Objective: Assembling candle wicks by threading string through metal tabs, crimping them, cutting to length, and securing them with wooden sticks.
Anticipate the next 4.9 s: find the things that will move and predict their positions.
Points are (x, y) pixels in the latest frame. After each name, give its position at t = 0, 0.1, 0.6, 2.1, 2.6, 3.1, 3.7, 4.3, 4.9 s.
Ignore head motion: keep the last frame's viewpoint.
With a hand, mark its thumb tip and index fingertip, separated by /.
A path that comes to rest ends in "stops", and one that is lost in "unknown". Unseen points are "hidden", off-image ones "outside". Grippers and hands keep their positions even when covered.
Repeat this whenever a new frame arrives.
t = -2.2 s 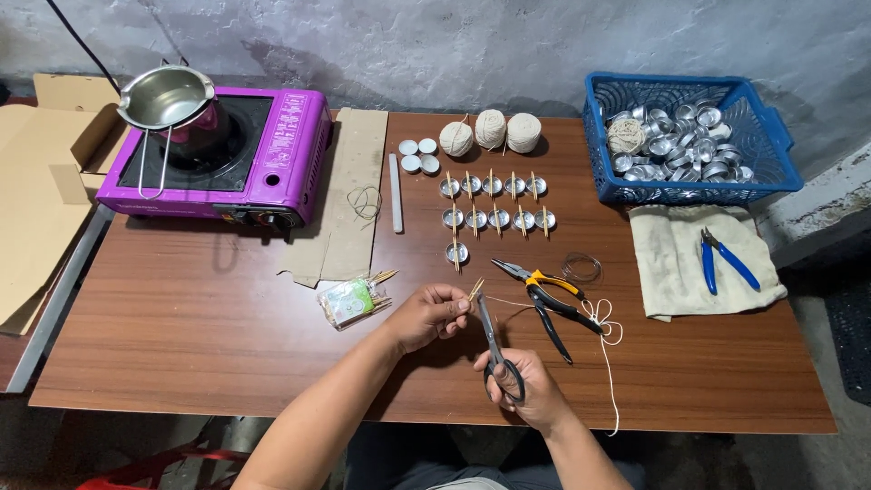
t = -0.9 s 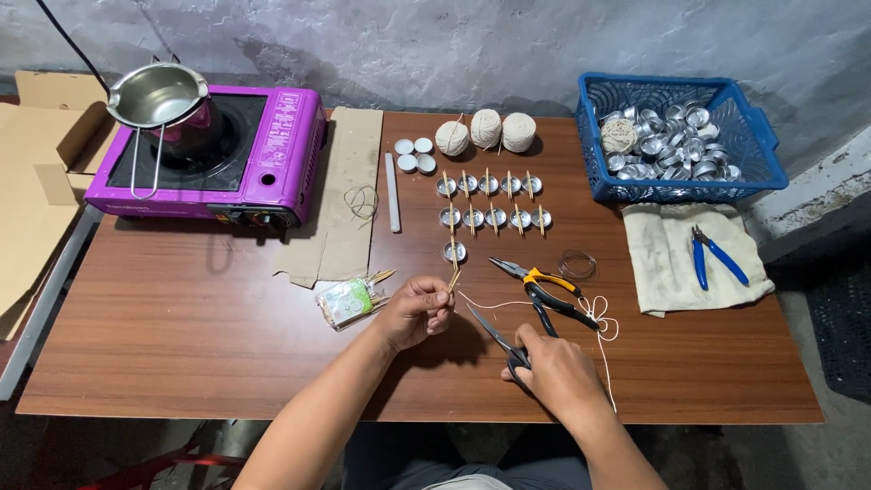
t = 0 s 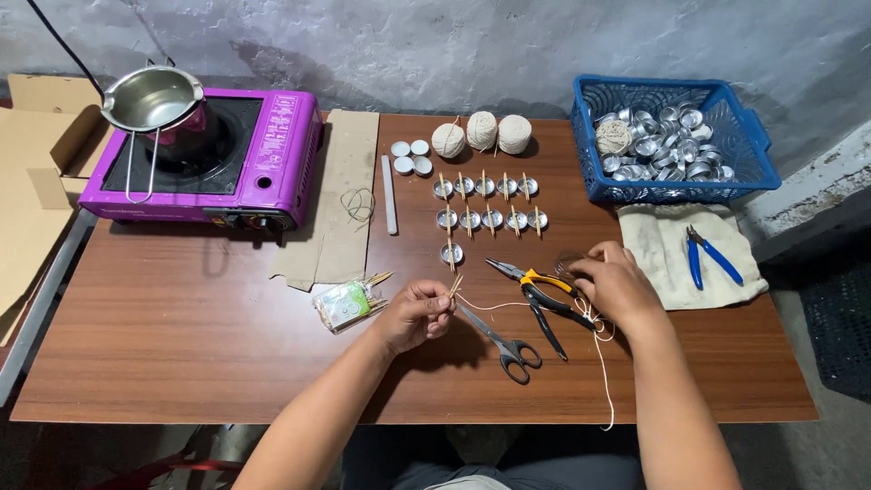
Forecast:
pair of wooden sticks with wick: (455, 287) (454, 286) (453, 275) (476, 302) (472, 295) (480, 308) (491, 327) (479, 304) (476, 292)
coil of thin wire: (570, 265) (571, 267) (505, 263) (496, 314) (503, 315) hidden hidden hidden hidden
left hand: (449, 300)/(450, 303) (449, 299)/(450, 301) (453, 288)/(456, 293) (471, 317)/(464, 324) (470, 310)/(465, 315) (480, 322)/(472, 329) (485, 346)/(473, 350) (476, 322)/(468, 330) (472, 304)/(470, 311)
right hand: (579, 287)/(573, 271) (577, 282)/(575, 273) (502, 281)/(503, 275) (499, 293)/(486, 290) (503, 294)/(499, 290) (503, 299)/(503, 296) (498, 304)/(499, 303) (502, 300)/(501, 294) (470, 307)/(475, 296)

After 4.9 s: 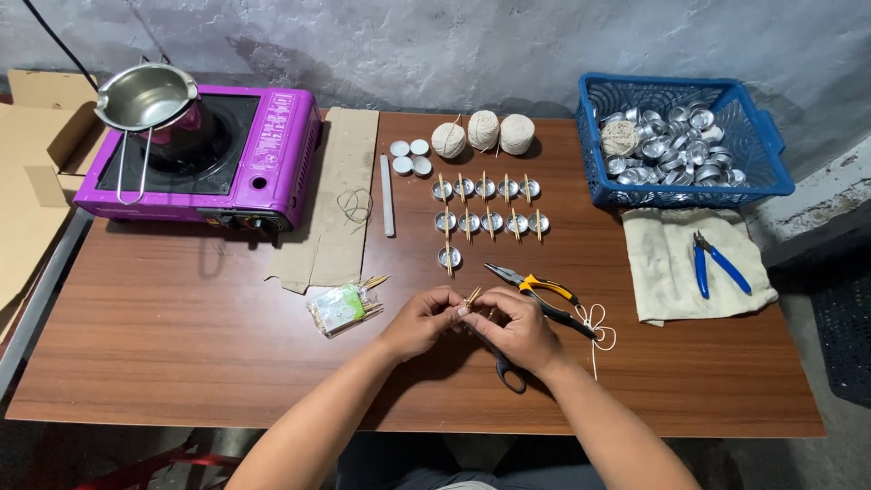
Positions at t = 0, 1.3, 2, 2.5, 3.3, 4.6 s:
right hand: (464, 314)/(470, 303) (480, 305)/(483, 275) (478, 305)/(476, 304) (504, 296)/(489, 297) (491, 297)/(483, 293) (480, 311)/(470, 296)

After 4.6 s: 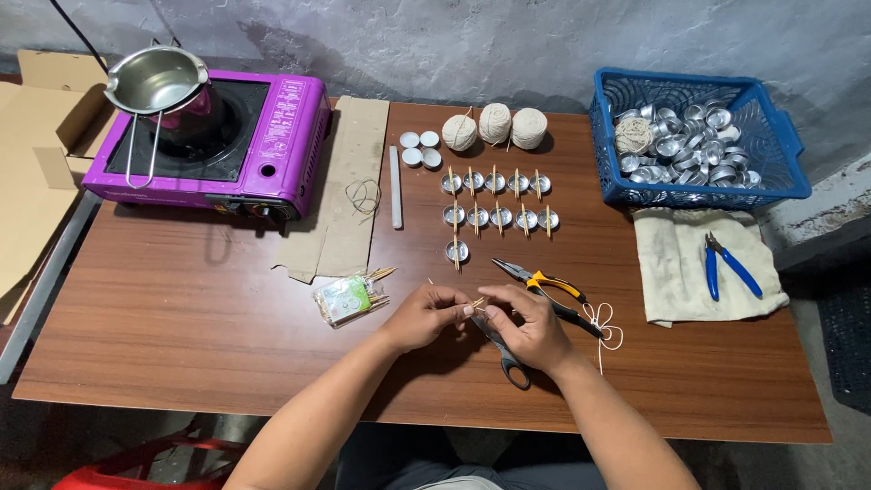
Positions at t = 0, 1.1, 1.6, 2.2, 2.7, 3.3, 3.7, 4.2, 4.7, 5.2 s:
pair of wooden sticks with wick: (478, 304) (478, 311) (482, 307) (483, 306) (480, 304) (479, 303) (479, 307) (485, 310) (485, 318) (481, 321)
right hand: (488, 306)/(478, 290) (484, 322)/(474, 307) (481, 323)/(471, 300) (481, 323)/(471, 304) (480, 316)/(474, 312) (481, 306)/(474, 311) (481, 307)/(474, 314) (482, 315)/(479, 323) (483, 321)/(488, 334) (482, 319)/(484, 332)

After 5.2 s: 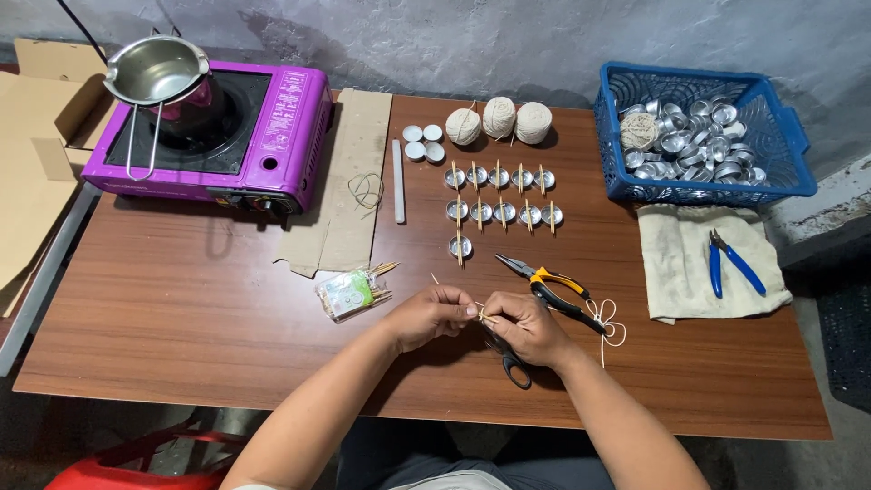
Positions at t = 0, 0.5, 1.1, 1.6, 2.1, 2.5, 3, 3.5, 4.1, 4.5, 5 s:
pair of wooden sticks with wick: (485, 317) (481, 323) (489, 305) (495, 291) (493, 293) (491, 295) (486, 291) stops
black-handled wire cutters: (563, 306) (563, 306) (563, 306) (563, 306) (563, 306) (563, 306) (563, 306) (570, 319) (560, 339) (502, 336) (503, 331)
left hand: (476, 311)/(473, 314) (477, 308)/(476, 307) (481, 313)/(487, 309) (487, 316)/(489, 310) (485, 310)/(483, 292) (486, 304)/(478, 298) (482, 304)/(470, 297) (476, 301)/(467, 296) stops
right hand: (485, 315)/(488, 328) (482, 321)/(481, 329) (483, 320)/(499, 329) (501, 293)/(501, 301) (495, 296)/(500, 307) (496, 299)/(499, 310) (580, 276)/(573, 266) (575, 340)/(584, 338) (584, 335)/(547, 316) (529, 334)/(500, 326) (526, 326)/(502, 323)

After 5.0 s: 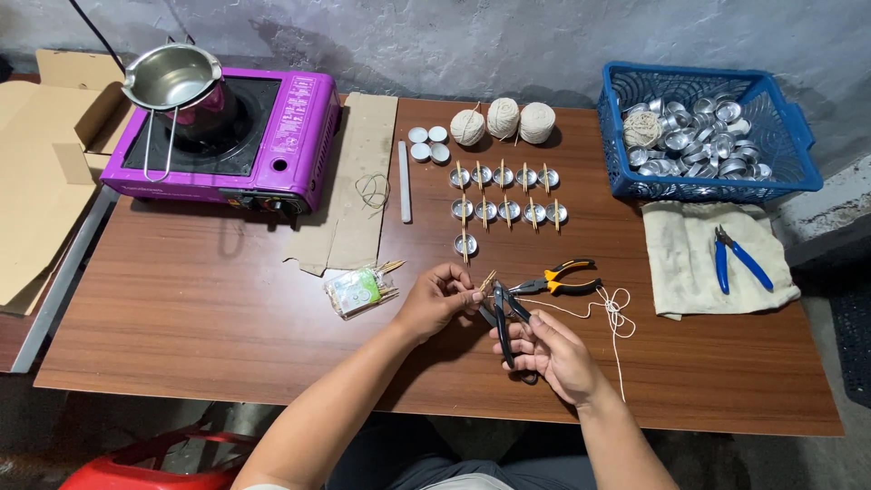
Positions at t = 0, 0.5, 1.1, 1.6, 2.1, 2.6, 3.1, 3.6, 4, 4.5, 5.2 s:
pair of wooden sticks with wick: (486, 282) (487, 283) (487, 284) (480, 274) (473, 269) (471, 271) (470, 269) (470, 268) (475, 274) (477, 280) (478, 286)
black-handled wire cutters: (508, 314) (510, 315) (513, 313) (551, 321) (574, 319) (626, 317) stops
yellow and black needle-nose pliers: (551, 280) (551, 280) (551, 280) (551, 280) (551, 280) (552, 281) (577, 269) (541, 279) stops
left hand: (479, 295)/(469, 290) (480, 294)/(469, 291) (480, 295)/(470, 292) (473, 288)/(462, 284) (467, 285)/(456, 279) (470, 283)/(465, 265) (467, 284)/(471, 255) (466, 282)/(470, 256) (470, 288)/(475, 263) (472, 294)/(479, 271) (472, 300)/(480, 276)
right hand: (532, 319)/(508, 317) (531, 317)/(515, 322) (528, 314)/(525, 329) (565, 334)/(549, 338) (572, 345)/(580, 332) (568, 297)/(552, 258) (586, 294)/(579, 258) (532, 305)/(529, 278) (532, 289)/(540, 274) (542, 279)/(533, 267) (558, 274)/(537, 259)

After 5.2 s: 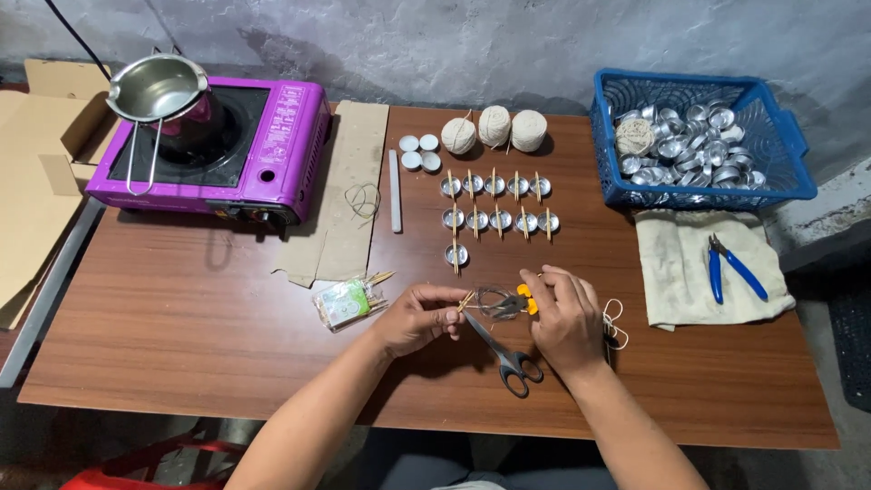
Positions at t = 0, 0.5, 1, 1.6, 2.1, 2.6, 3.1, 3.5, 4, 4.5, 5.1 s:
yellow and black needle-nose pliers: (525, 301) (520, 299) (519, 299) (519, 298) (518, 299) (518, 299) (517, 306) (516, 316) (513, 337) (515, 334) (526, 334)
right hand: (546, 290)/(525, 274) (541, 289)/(523, 275) (541, 291)/(523, 277) (540, 291)/(523, 281) (537, 290)/(522, 281) (542, 294)/(526, 284) (535, 303)/(520, 294) (518, 324)/(511, 316) (491, 357)/(516, 365) (491, 354)/(510, 366) (523, 352)/(506, 349)

